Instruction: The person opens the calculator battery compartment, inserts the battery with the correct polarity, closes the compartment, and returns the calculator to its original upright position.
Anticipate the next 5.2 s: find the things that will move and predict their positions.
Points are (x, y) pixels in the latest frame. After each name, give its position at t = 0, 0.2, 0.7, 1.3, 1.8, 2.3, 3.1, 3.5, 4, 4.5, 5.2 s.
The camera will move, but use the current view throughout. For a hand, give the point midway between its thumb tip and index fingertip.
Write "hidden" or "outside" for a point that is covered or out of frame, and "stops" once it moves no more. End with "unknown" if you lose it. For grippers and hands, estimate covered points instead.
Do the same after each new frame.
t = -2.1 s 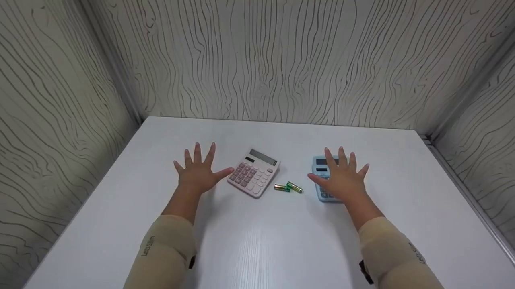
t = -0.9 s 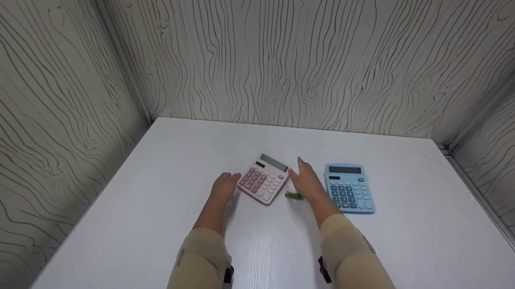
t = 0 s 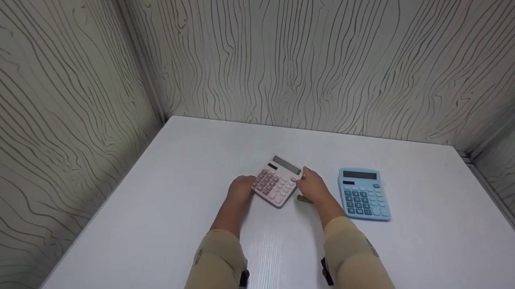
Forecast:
pink calculator: (277, 181) (278, 181) (279, 183) (278, 184) (278, 182) (287, 182) (294, 192) (297, 194) (299, 181) (300, 175) (299, 194)
left hand: (258, 183) (260, 183) (259, 188) (257, 192) (259, 191) (264, 188) (269, 191) (271, 190) (274, 183) (278, 177) (283, 180)
right hand: (305, 179) (308, 179) (310, 181) (311, 183) (312, 180) (322, 180) (333, 197) (335, 204) (338, 195) (337, 194) (328, 211)

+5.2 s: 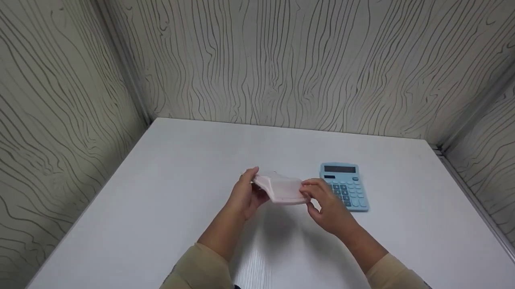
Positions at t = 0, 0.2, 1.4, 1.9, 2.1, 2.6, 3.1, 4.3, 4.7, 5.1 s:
pink calculator: (281, 188) (277, 187) (282, 196) (279, 211) (277, 217) (277, 223) stops
pink battery cover: hidden (282, 182) (286, 201) (283, 218) (280, 223) (279, 227) stops
left hand: (266, 176) (264, 176) (270, 183) (273, 203) (272, 210) (267, 218) (267, 217) (264, 220) stops
right hand: (309, 203) (307, 203) (306, 204) (302, 217) (301, 223) (299, 229) (298, 230) (291, 223) (285, 230) (283, 231)

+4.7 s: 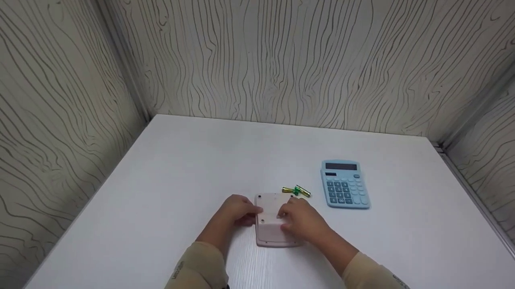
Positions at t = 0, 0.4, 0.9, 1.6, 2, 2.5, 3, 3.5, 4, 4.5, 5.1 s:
pink battery cover: (278, 222) (277, 222) (276, 222) (276, 222) (278, 223) (288, 212) (311, 213) (316, 221) stops
right hand: (286, 227) (284, 229) (283, 229) (283, 227) (284, 225) (296, 216) (320, 215) (322, 223) (320, 213) (312, 198) (312, 200)

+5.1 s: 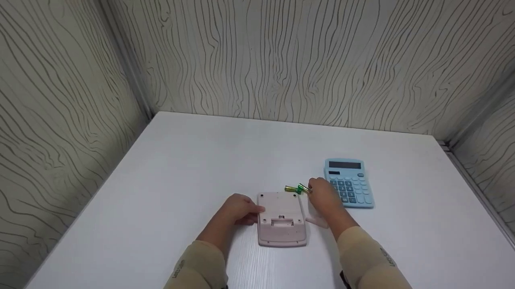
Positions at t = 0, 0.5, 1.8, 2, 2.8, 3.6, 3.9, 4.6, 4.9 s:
green and gold battery: (305, 189) (307, 189) (296, 208) (293, 216) (285, 223) (282, 223) stops
right hand: (315, 198) (318, 200) (306, 217) (303, 224) (296, 231) stops

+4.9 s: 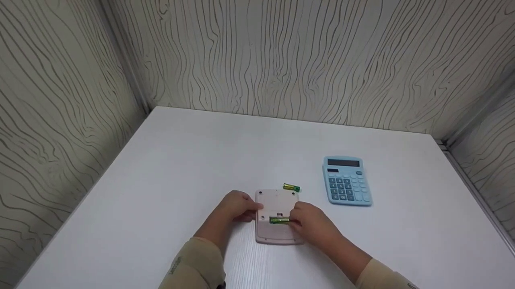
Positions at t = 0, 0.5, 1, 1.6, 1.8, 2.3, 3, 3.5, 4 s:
right hand: (294, 230) (297, 228) (298, 231) (295, 234) (295, 233) (295, 228) (315, 217) (319, 222) (318, 222)

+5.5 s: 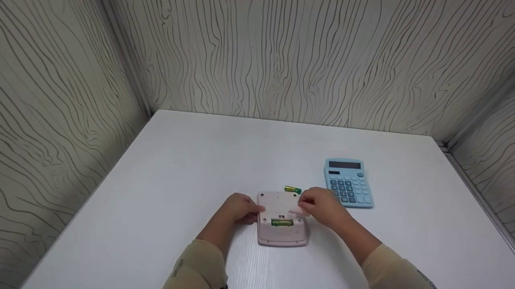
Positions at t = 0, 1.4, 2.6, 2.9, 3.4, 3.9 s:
pink battery cover: (299, 211) (279, 222) stops
right hand: (304, 212) (285, 223) (286, 230) (287, 228) (300, 215) (301, 219)

